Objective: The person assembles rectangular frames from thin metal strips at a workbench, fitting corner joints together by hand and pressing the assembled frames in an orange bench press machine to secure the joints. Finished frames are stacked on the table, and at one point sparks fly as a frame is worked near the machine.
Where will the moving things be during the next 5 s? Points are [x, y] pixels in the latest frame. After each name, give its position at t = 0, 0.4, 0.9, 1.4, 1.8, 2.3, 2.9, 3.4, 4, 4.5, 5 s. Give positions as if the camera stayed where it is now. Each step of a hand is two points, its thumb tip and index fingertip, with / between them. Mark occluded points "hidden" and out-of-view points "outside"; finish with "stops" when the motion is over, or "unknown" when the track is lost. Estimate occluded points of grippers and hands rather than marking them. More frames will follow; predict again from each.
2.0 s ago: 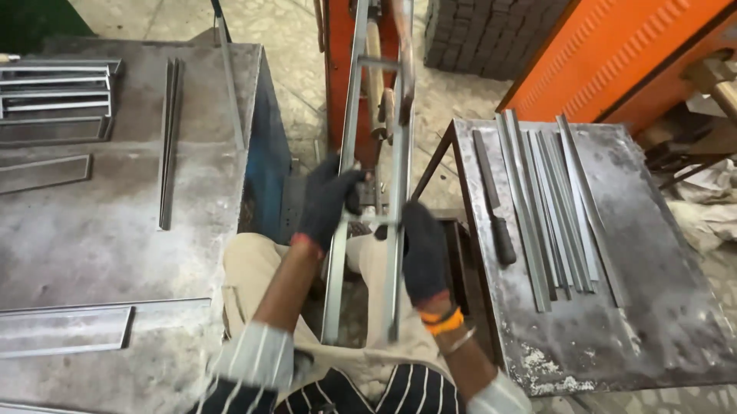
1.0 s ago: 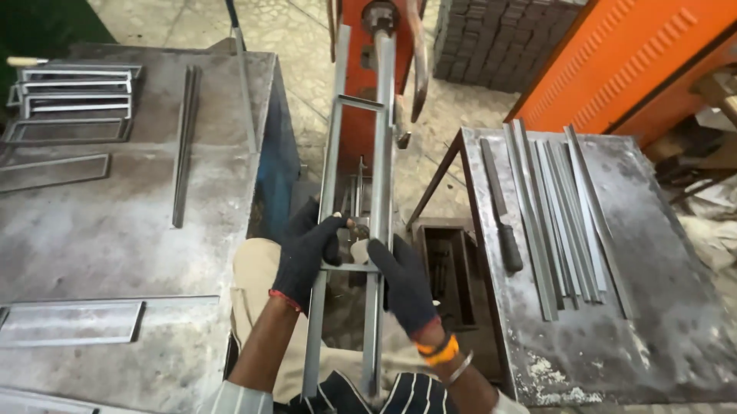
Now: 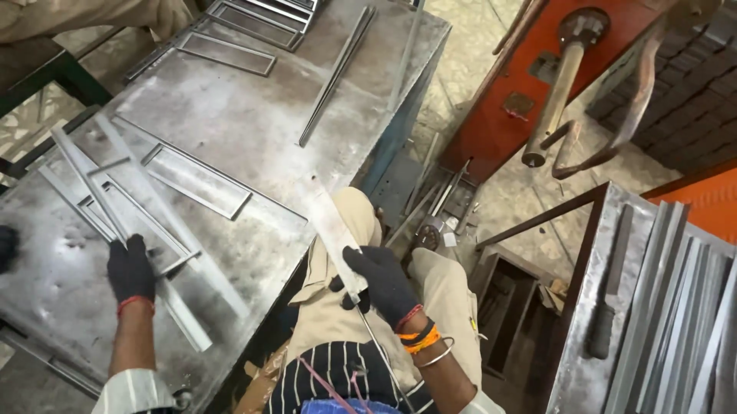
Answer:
flat metal gauge plate with rod: [334, 236] [396, 202] [415, 231] [417, 231] [421, 234] [420, 239] [433, 242] [451, 246] [494, 262] [449, 233] [425, 239]
thin metal angle strip: hidden hidden [339, 74] [356, 108] [353, 111] [360, 144] [377, 160] [479, 218] [668, 303] stops
left hand: [137, 237]/[139, 241] [248, 194]/[234, 182] [302, 144]/[297, 140] [321, 181]/[321, 177] [320, 178]/[312, 175] [362, 191]/[356, 192] [376, 204]/[373, 206] [444, 280]/[451, 278] [532, 278]/[533, 271] [371, 169]/[364, 166] [311, 167]/[308, 167]
right hand: [348, 253]/[336, 266] [389, 234]/[381, 215] [411, 245]/[411, 233] [413, 247]/[409, 241] [416, 250]/[413, 247] [417, 256]/[413, 249] [428, 261]/[421, 248] [446, 269]/[440, 254] [490, 286]/[483, 271] [444, 249]/[438, 242] [420, 253]/[417, 246]

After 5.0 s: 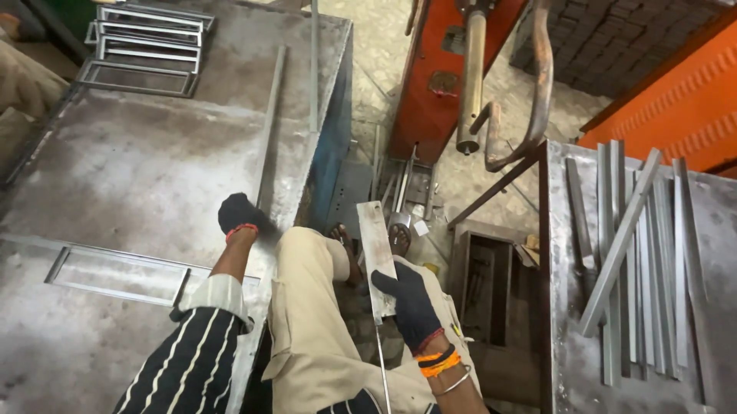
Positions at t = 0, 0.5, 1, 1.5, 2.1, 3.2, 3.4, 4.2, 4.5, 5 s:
flat metal gauge plate with rod: [377, 259] [372, 260] [373, 256] [371, 211] [407, 191] [316, 257] [325, 251] [355, 229] [370, 225] [440, 225]
ladder-shaped metal frame: [119, 276] [119, 276] [119, 276] [119, 276] [119, 276] [122, 279] [167, 295] [243, 186] [333, 199] [409, 222]
thin metal angle strip: [269, 129] [255, 126] [262, 185] [346, 128] [391, 159] [313, 264] [322, 265] [348, 242] [364, 237] [429, 237]
left hand: [251, 207]/[248, 207] [252, 210]/[227, 194] [265, 208]/[284, 208] [357, 207]/[365, 207] [363, 243]/[375, 259] [196, 284]/[176, 278] [190, 291]/[185, 267] [226, 169]/[214, 155] [319, 174]/[307, 145] [384, 201]/[383, 178]
right hand: [375, 275]/[371, 267] [371, 276]/[370, 269] [371, 278]/[367, 270] [371, 245]/[377, 238] [397, 224]/[411, 200] [353, 279]/[331, 320] [361, 275]/[339, 313] [372, 277]/[354, 303] [387, 287]/[371, 296] [440, 297]/[423, 306]

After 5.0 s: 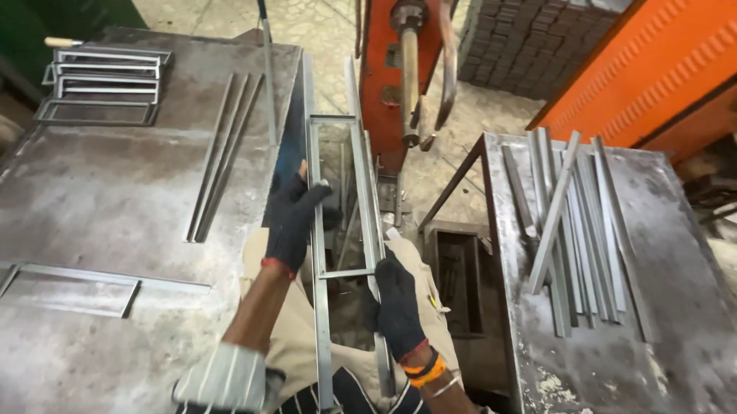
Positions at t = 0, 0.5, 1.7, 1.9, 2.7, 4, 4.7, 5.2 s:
flat metal gauge plate with rod: [375, 201] [440, 193] [445, 156] [446, 139] [440, 156] [279, 229] [252, 231] [330, 234]
ladder-shaped metal frame: [342, 195] [411, 179] [423, 120] [421, 103] [416, 124] [224, 200] [40, 360] [23, 371]
thin metal angle strip: [367, 213] [428, 203] [434, 154] [437, 137] [431, 152] [253, 208] [67, 346] [25, 346]
left hand: [323, 185]/[322, 167] [391, 182]/[380, 142] [397, 154]/[397, 159] [401, 126]/[401, 132] [392, 152]/[395, 152] [231, 222]/[223, 221] [50, 346]/[0, 358] [188, 229]/[183, 227]
right hand: [382, 263]/[370, 276] [441, 249]/[416, 274] [440, 190]/[417, 209] [447, 166]/[424, 185] [437, 197]/[421, 203] [298, 258]/[319, 264] [260, 254]/[251, 238] [332, 255]/[330, 239]

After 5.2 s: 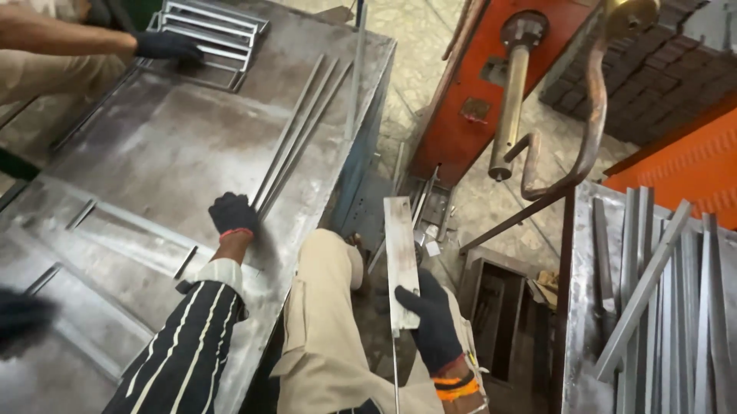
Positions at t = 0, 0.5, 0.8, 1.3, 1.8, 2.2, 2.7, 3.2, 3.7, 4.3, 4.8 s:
flat metal gauge plate with rod: [402, 262] [383, 273] [378, 275] [378, 233] [423, 217] [366, 245] [314, 258] [357, 250] [359, 251] [372, 242] [410, 240]
ladder-shaped metal frame: [132, 237] [132, 237] [132, 237] [132, 237] [132, 237] [132, 237] [132, 237] [152, 260] [177, 284] [286, 200] [372, 223]
thin metal angle strip: [287, 132] [280, 226] [308, 214] [358, 159] [409, 193] [351, 249] [311, 270] [352, 271] [353, 272] [364, 261] [405, 255]
left hand: [250, 207]/[245, 204] [252, 263]/[272, 259] [313, 222]/[320, 219] [354, 225]/[360, 226] [388, 260]/[396, 265] [342, 213]/[353, 207] [284, 219]/[302, 243] [195, 276]/[177, 257] [195, 279]/[200, 269] [273, 176]/[257, 152] [360, 192]/[358, 169]
right hand: [400, 287]/[398, 266] [386, 303]/[384, 287] [382, 307]/[373, 282] [377, 265]/[389, 259] [414, 236]/[423, 221] [374, 281]/[376, 270] [350, 289]/[325, 317] [383, 284]/[359, 318] [383, 284]/[360, 322] [392, 290]/[371, 311] [419, 300]/[402, 322]

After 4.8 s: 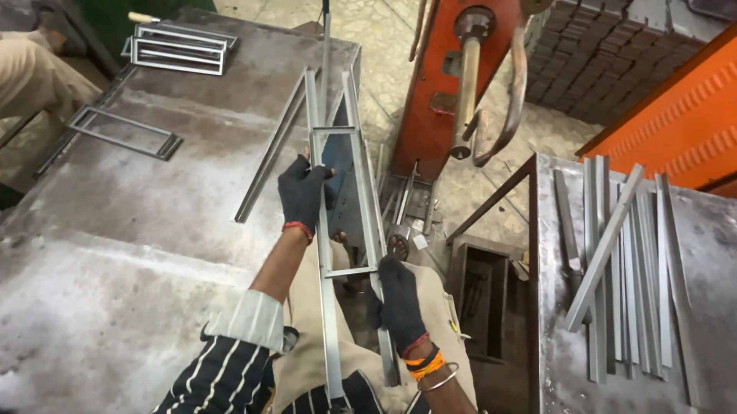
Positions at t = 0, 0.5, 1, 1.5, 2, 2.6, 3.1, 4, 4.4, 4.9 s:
flat metal gauge plate with rod: [374, 207] [453, 218] [496, 222] [506, 201] [502, 203] [514, 179] [524, 126] [477, 242] [476, 244] [298, 252]
ladder-shaped metal frame: [343, 201] [455, 219] [527, 218] [539, 180] [543, 157] [537, 133] [528, 89] [541, 223] [534, 229] [241, 226]
thin metal angle strip: [368, 219] [441, 228] [481, 230] [494, 210] [491, 207] [503, 178] [512, 136] [471, 240] [468, 241] [277, 230]
left hand: [326, 169]/[323, 149] [403, 211]/[404, 192] [443, 209]/[434, 165] [454, 180]/[452, 143] [454, 184]/[454, 152] [462, 161]/[466, 162] [478, 118]/[477, 116] [425, 230]/[433, 223] [420, 233]/[428, 223] [255, 239]/[245, 238]
right hand: [386, 259]/[373, 282] [448, 291]/[433, 294] [480, 290]/[454, 308] [494, 254]/[455, 266] [482, 260]/[457, 272] [509, 213]/[466, 231] [519, 154]/[496, 177] [452, 295]/[445, 275] [456, 287]/[441, 273] [317, 284]/[339, 293]

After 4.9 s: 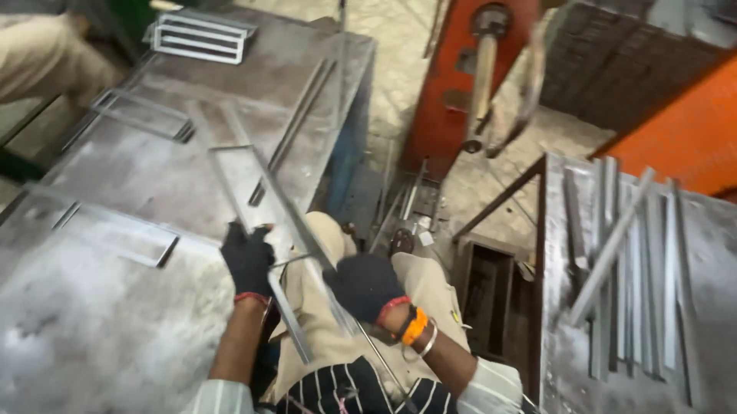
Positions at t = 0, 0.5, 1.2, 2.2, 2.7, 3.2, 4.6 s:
flat metal gauge plate with rod: [309, 239] [304, 269] [369, 249] [358, 262] [352, 229] [335, 226] [299, 217]
ladder-shaped metal frame: [259, 205] [109, 312] hidden hidden hidden hidden hidden
thin metal angle strip: [288, 219] [132, 295] hidden hidden hidden hidden hidden
thin metal angle strip: [288, 130] [288, 130] [289, 131] [262, 202] [257, 179] [295, 159] [294, 230]
left hand: [267, 227]/[257, 225] [134, 299]/[93, 310] [257, 199]/[254, 199] [276, 241]/[280, 235] [290, 220]/[293, 212] [309, 212]/[322, 214] [279, 198]/[296, 202]
right hand: [327, 270]/[347, 281] [308, 303]/[309, 279] [375, 267]/[369, 285] [361, 275]/[354, 294] [350, 259]/[345, 247] [334, 255]/[337, 246] [332, 252]/[305, 275]

